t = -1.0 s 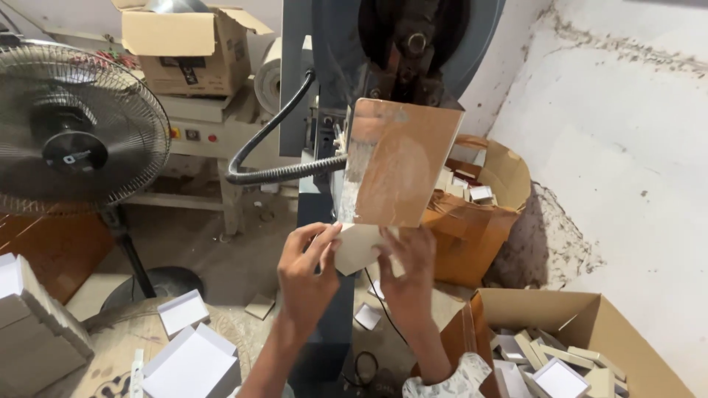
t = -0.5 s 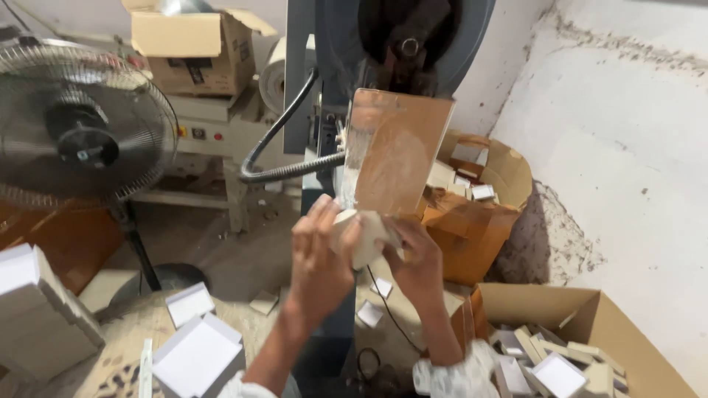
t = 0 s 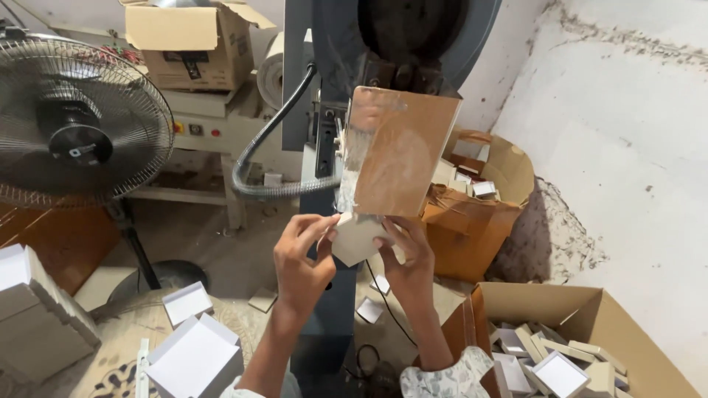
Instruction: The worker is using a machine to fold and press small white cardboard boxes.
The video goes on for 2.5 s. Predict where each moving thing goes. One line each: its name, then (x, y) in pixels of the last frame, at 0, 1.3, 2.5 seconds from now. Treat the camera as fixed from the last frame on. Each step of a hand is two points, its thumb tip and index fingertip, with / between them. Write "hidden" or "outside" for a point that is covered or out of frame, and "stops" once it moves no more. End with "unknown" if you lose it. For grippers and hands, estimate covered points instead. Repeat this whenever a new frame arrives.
small white cardboard box: (358, 238) (472, 337) hidden
small white cardboard box: (194, 356) (194, 356) (358, 242)
left hand: (324, 237)/(335, 213) (306, 373)/(287, 307) (326, 242)/(337, 223)
right hand: (377, 240)/(382, 218) outside/(487, 379) (383, 251)/(389, 241)

